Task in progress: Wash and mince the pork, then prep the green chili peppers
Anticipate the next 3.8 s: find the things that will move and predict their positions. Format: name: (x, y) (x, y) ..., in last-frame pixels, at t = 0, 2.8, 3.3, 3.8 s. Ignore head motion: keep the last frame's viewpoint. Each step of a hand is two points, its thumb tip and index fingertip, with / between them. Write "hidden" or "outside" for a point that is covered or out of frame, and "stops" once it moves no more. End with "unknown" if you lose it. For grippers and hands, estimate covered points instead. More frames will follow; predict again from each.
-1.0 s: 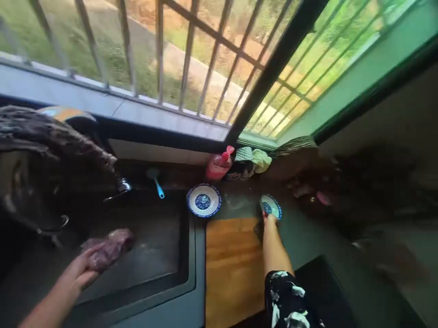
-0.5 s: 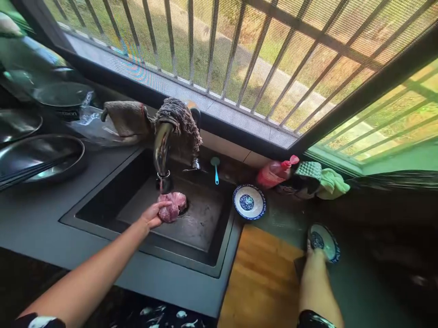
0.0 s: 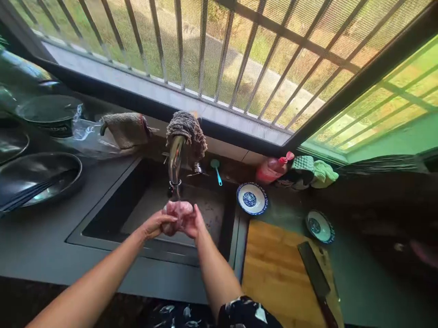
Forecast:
long pale pork strip: (173, 217) (170, 203) (174, 206) (171, 208)
short dark red pork piece: (185, 211) (179, 209) (182, 210) (195, 203)
left hand: (178, 219)/(182, 209) (172, 196)/(171, 191) (176, 207)/(178, 199) (177, 205)/(175, 200)
right hand: (196, 204)/(188, 212) (175, 206)/(180, 199) (183, 209)/(183, 205) (196, 202)/(199, 201)

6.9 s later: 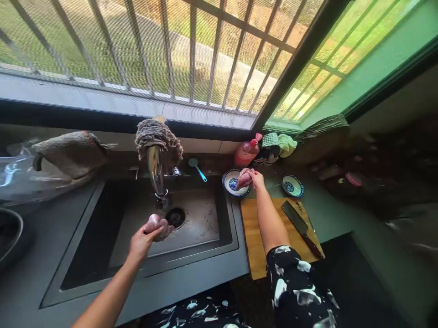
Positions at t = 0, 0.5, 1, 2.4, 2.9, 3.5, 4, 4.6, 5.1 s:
long pale pork strip: (158, 227) (157, 220) (162, 222) hidden hidden (269, 235) (279, 234) (276, 235) (274, 234)
short dark red pork piece: (244, 178) (255, 179) (265, 180) stops
cleaver with reddish handle: (298, 221) (298, 221) (298, 221) (298, 221) (298, 221) (298, 221) (294, 216) (290, 226) (293, 224)
right hand: (249, 173)/(249, 173) (263, 170)/(264, 170) (171, 234)/(167, 226) unknown

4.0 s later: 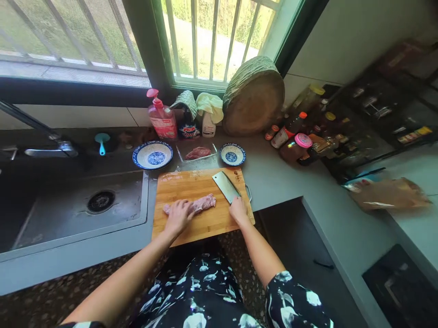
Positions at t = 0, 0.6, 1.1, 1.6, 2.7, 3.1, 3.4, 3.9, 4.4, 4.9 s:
long pale pork strip: (192, 206) (185, 207) stops
cleaver with reddish handle: (227, 188) (211, 197) (217, 195) (215, 195) (210, 192) (212, 197) (210, 194) (209, 191) (206, 188) (209, 193)
left hand: (190, 211)/(191, 203) (208, 206)/(211, 203) (210, 205)/(214, 201) (212, 203)/(213, 201) (211, 204)/(213, 202) stops
right hand: (234, 205)/(236, 200) (219, 214)/(219, 213) (225, 211)/(225, 211) (219, 213)/(219, 212) (219, 210)/(216, 197) (221, 215)/(216, 199) (222, 211)/(217, 195) (221, 214)/(217, 197) (219, 209)/(213, 193) (220, 212)/(216, 195)

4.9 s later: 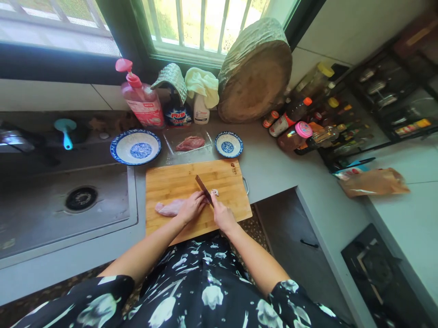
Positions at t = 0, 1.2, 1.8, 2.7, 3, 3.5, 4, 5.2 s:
cleaver with reddish handle: (205, 190) (210, 187) (206, 195) (214, 184) (208, 195) (222, 188) (205, 192) (202, 191)
right hand: (218, 210)/(213, 193) (221, 207)/(218, 190) (219, 216)/(213, 198) (224, 201)/(226, 186) (221, 211)/(219, 195) (228, 206)/(230, 193) (218, 210)/(215, 195) (215, 213)/(212, 196)

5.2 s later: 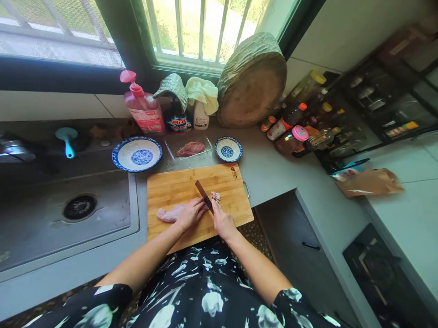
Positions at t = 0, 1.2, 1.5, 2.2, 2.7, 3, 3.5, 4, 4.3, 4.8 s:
cleaver with reddish handle: (204, 196) (210, 208) (204, 192) (207, 201) (202, 191) (209, 194) (209, 204) (201, 190) (211, 191) (207, 201)
right hand: (218, 217)/(214, 200) (221, 229)/(216, 210) (216, 210)/(214, 194) (218, 220)/(214, 202) (215, 211)/(214, 195) (219, 212)/(219, 195) (217, 219)/(216, 202) (212, 215)/(211, 198) (219, 210)/(220, 194) (216, 223)/(215, 205)

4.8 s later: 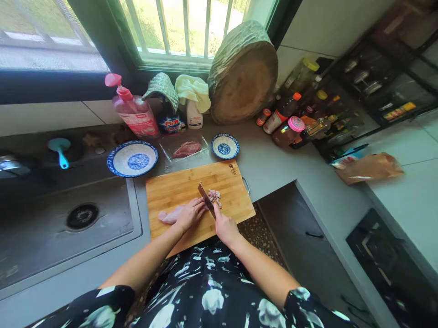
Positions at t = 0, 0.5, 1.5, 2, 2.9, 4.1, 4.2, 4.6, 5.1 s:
cleaver with reddish handle: (207, 200) (207, 203) (201, 194) (200, 189) (200, 195) (204, 201) (207, 206) (204, 204) (203, 196)
right hand: (218, 221)/(215, 204) (217, 221)/(214, 204) (214, 218)/(211, 201) (212, 207)/(211, 192) (213, 217)/(210, 201) (217, 220)/(213, 203) (216, 221)/(213, 203) (215, 222)/(211, 205) (215, 215)/(213, 199)

